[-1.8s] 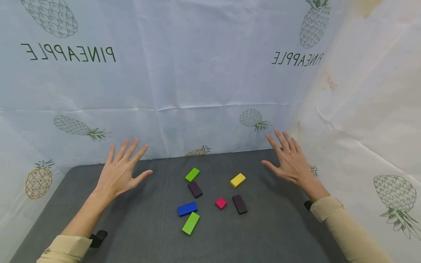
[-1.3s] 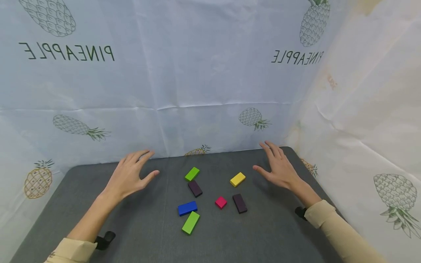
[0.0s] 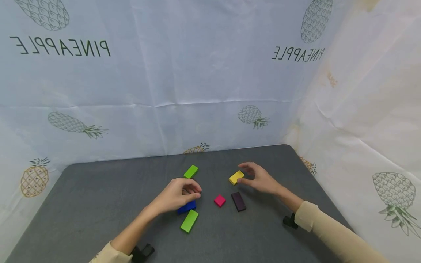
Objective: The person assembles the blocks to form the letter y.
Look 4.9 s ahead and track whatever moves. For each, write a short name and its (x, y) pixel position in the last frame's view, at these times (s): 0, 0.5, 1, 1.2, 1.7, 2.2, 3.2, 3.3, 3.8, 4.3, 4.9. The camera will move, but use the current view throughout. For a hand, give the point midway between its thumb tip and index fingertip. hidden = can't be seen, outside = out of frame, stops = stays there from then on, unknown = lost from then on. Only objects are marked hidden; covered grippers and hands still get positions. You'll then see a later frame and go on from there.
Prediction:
yellow rectangular block: (236, 177) (236, 177) (236, 177) (236, 177) (236, 177) (236, 176) (226, 186) stops
left hand: (199, 197) (214, 203) (217, 201) stops
right hand: (239, 175) (237, 178) (237, 177) (237, 177) (236, 179) (236, 179) (226, 188) stops

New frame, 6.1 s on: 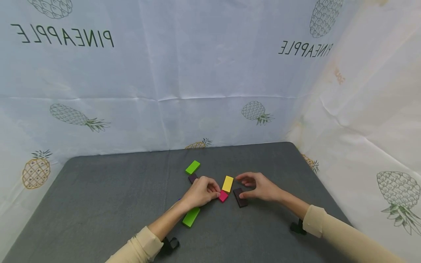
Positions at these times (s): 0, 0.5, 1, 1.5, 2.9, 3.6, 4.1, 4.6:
dark purple rectangular block: (240, 198) (240, 198) (240, 198) (241, 197) (233, 170) stops
right hand: (238, 189) (239, 196) (240, 198) (241, 199) (234, 171) stops

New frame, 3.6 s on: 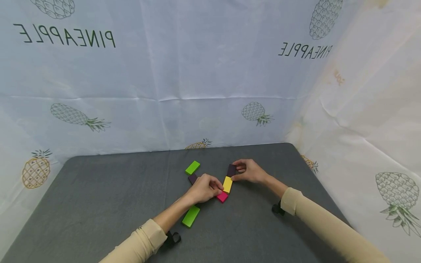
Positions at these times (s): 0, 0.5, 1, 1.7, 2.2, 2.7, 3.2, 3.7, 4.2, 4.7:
left hand: (221, 193) (221, 194) (221, 194) (222, 194) (221, 194) (221, 193) (208, 187) (195, 185) stops
right hand: (232, 172) (233, 171) (233, 171) (234, 172) (234, 171) (235, 170) (233, 173) (226, 188) (224, 195) (224, 194)

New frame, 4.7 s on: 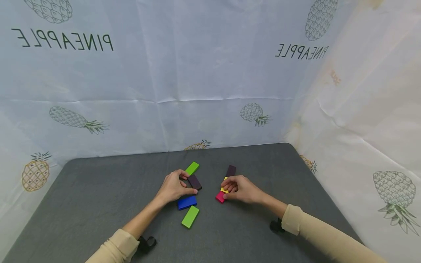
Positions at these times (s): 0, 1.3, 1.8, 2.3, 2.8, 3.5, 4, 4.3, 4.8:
dark purple rectangular block: (195, 183) (208, 185) (211, 186) stops
left hand: (191, 186) (206, 188) (210, 190) (210, 189) (210, 190) (210, 190) (210, 189) (206, 183) (192, 173)

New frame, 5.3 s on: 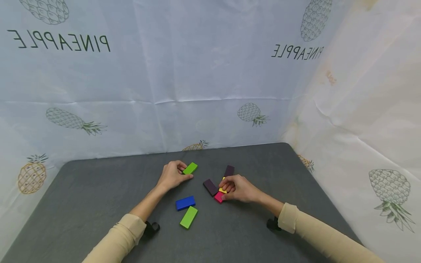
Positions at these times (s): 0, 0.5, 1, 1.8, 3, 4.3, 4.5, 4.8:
lime green rectangular block: (190, 169) (194, 171) (196, 176) (196, 177) (198, 175) stops
left hand: (188, 174) (190, 176) (193, 180) (193, 179) (193, 174) (197, 173) stops

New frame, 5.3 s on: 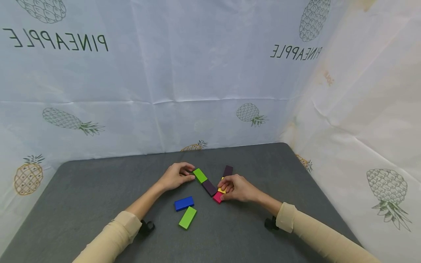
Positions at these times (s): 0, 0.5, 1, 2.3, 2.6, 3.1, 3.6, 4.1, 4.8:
blue rectangular block: (184, 203) (184, 203) (184, 203) (197, 205) (204, 205) (208, 206) stops
left hand: (193, 174) (188, 186) (182, 204) (196, 210) (203, 210) (208, 211) (209, 213) stops

